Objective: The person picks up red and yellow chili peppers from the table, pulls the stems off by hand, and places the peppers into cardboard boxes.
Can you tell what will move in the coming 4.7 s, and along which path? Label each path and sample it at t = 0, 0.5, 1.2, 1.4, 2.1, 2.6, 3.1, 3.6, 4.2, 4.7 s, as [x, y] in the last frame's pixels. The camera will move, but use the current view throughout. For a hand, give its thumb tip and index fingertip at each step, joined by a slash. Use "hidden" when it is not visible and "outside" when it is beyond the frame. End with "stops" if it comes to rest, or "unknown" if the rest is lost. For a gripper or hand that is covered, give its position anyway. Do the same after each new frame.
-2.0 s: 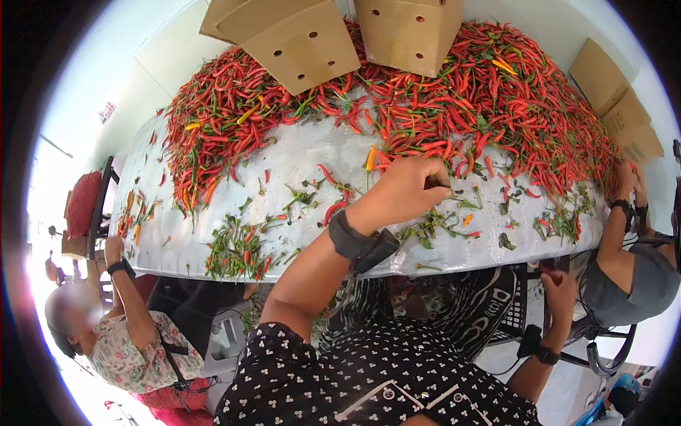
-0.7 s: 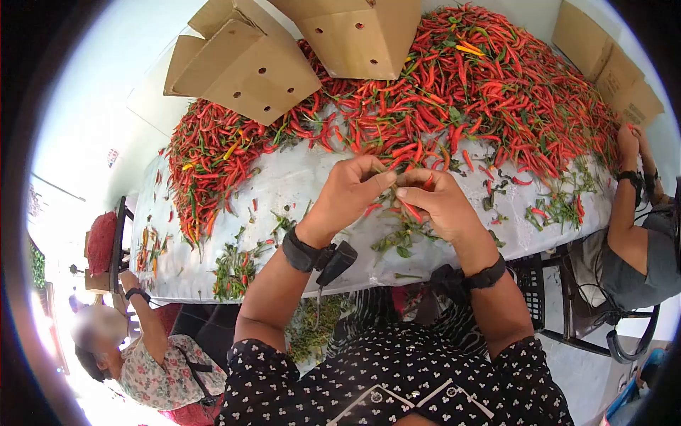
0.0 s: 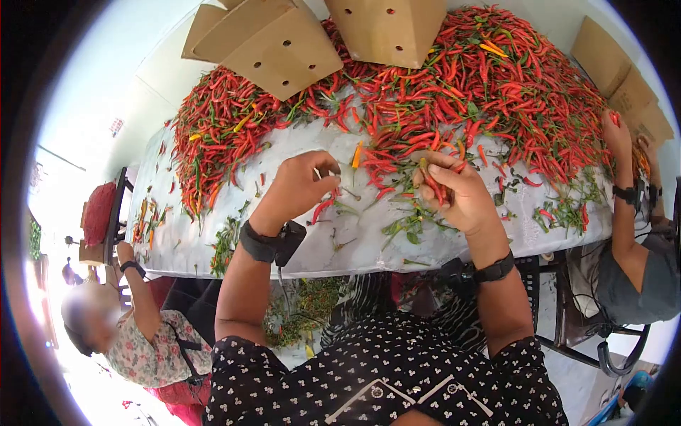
bunch of red chili peppers: [438, 185] [435, 195] [430, 195] [425, 196] [437, 184] [436, 191] [438, 189] [443, 190] [454, 183] [446, 189]
curved red chili pepper: [320, 209] [349, 204] [418, 207] [415, 209] hidden hidden hidden hidden hidden hidden
thin red chili pepper: [385, 192] [385, 192] [385, 192] [385, 192] [385, 192] [406, 169] [430, 168] [427, 180] hidden hidden
left hand: [335, 181]/[333, 175] [347, 193]/[347, 186] [400, 176]/[397, 183] [392, 175]/[391, 188] [365, 192]/[363, 185] [396, 182]/[400, 181] [406, 188]/[403, 186] [407, 197]/[409, 195] [382, 191]/[384, 181] [386, 182]/[389, 173]
right hand: [432, 168]/[416, 157] [421, 176]/[413, 172] [408, 187]/[401, 183] [403, 195]/[395, 189] [432, 166]/[427, 160] [420, 175]/[417, 170] [423, 170]/[424, 177] [432, 167]/[429, 171] [452, 150]/[449, 162] [432, 164]/[430, 169]

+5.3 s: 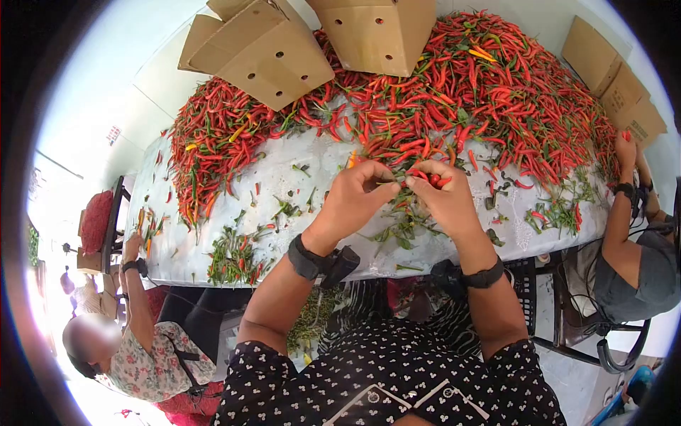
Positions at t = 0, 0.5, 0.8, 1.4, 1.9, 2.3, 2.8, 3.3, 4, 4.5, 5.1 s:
bunch of red chili peppers: [432, 179] [437, 181] [445, 179] [480, 179] [479, 182] [462, 181] [468, 182] [454, 183] [436, 180] [434, 183] [441, 181]
clump of green stems and leaves: [402, 226] [402, 226] [402, 226] [407, 231] [357, 238] [293, 264] hidden hidden hidden hidden hidden
long red chili pepper: hidden hidden hidden hidden hidden hidden hidden hidden [420, 200] [424, 203] [440, 186]
left hand: [396, 189]/[391, 183] [399, 186]/[397, 185] [401, 186]/[402, 185] [423, 213]/[432, 194] [355, 248]/[360, 238] [316, 225]/[316, 211] [382, 190]/[381, 187] [397, 184]/[398, 172] [414, 161]/[409, 165] [403, 151]/[404, 163] [376, 200]/[378, 191]
right hand: [409, 181]/[409, 177] [413, 179]/[412, 171] [421, 179]/[417, 172] [475, 155]/[472, 151] [475, 157]/[472, 153] [457, 156]/[456, 156] [464, 155]/[460, 156] [445, 160]/[441, 162] [414, 175]/[413, 174] [413, 182]/[410, 178] [435, 160]/[428, 152]

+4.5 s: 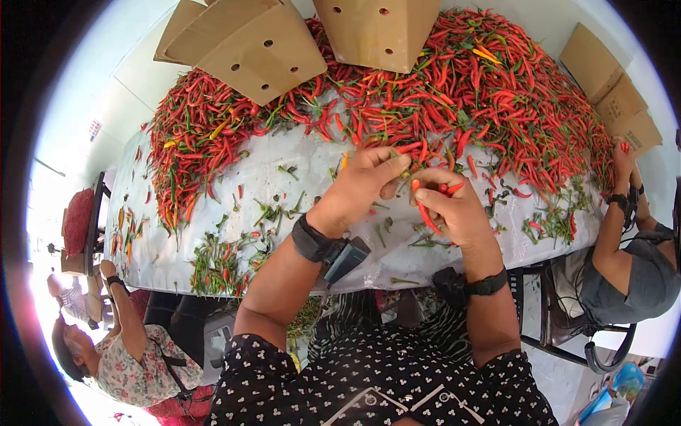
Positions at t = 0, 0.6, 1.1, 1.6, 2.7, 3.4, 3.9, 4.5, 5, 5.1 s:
bunch of red chili peppers: [438, 196] [446, 194] [437, 193] [435, 191] [445, 196] [436, 194] [447, 192] [462, 196] stops
long red chili pepper: [427, 217] [443, 199] hidden hidden hidden hidden hidden hidden hidden hidden
small red chili pepper: hidden hidden [369, 215] [369, 215] [369, 215] [369, 215] [369, 215] [361, 200] [334, 116] [320, 46]
left hand: [406, 160]/[406, 173] [371, 208]/[372, 198] [407, 174]/[404, 177] [410, 174]/[405, 186] [357, 189]/[361, 180] [407, 169]/[405, 177] [387, 188]/[382, 180] [357, 205]/[354, 197] [328, 125]/[335, 111] [318, 57]/[328, 44]
right hand: [416, 194]/[412, 189] [441, 171]/[432, 161] [415, 190]/[415, 186] [410, 197]/[411, 193] [438, 173]/[433, 170] [414, 185]/[411, 181] [444, 169]/[437, 165] [463, 171]/[452, 167] [458, 170]/[448, 164] [457, 170]/[447, 165]

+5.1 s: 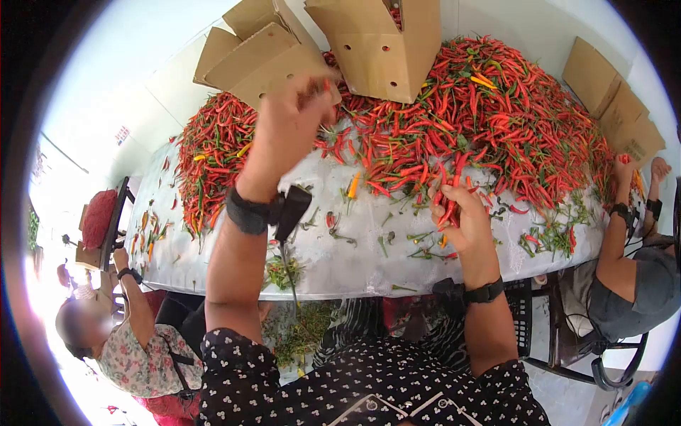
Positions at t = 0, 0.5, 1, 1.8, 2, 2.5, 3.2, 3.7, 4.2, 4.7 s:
bunch of red chili peppers: [450, 207] [453, 200] [445, 201] [463, 197] [473, 193] [484, 194] [460, 207] [456, 207] [454, 211] [447, 219]
orange-yellow chili pepper: hidden hidden hidden hidden hidden [417, 217] [425, 186] [444, 191] [444, 190] [430, 203]
left hand: [326, 94]/[334, 83] outside outside [413, 158]/[419, 141] [430, 180]/[440, 158] [401, 206]/[405, 199] [413, 198]/[411, 189] [424, 207]/[422, 209] [425, 211]/[422, 214] [428, 213]/[427, 194]
right hand: [447, 186]/[439, 182] [452, 181]/[444, 178] [442, 182]/[440, 181] [464, 177]/[459, 176] [477, 173]/[470, 169] [489, 175]/[484, 171] [447, 196]/[449, 190] [441, 193]/[441, 193] [441, 194]/[439, 194] [431, 209]/[431, 208]

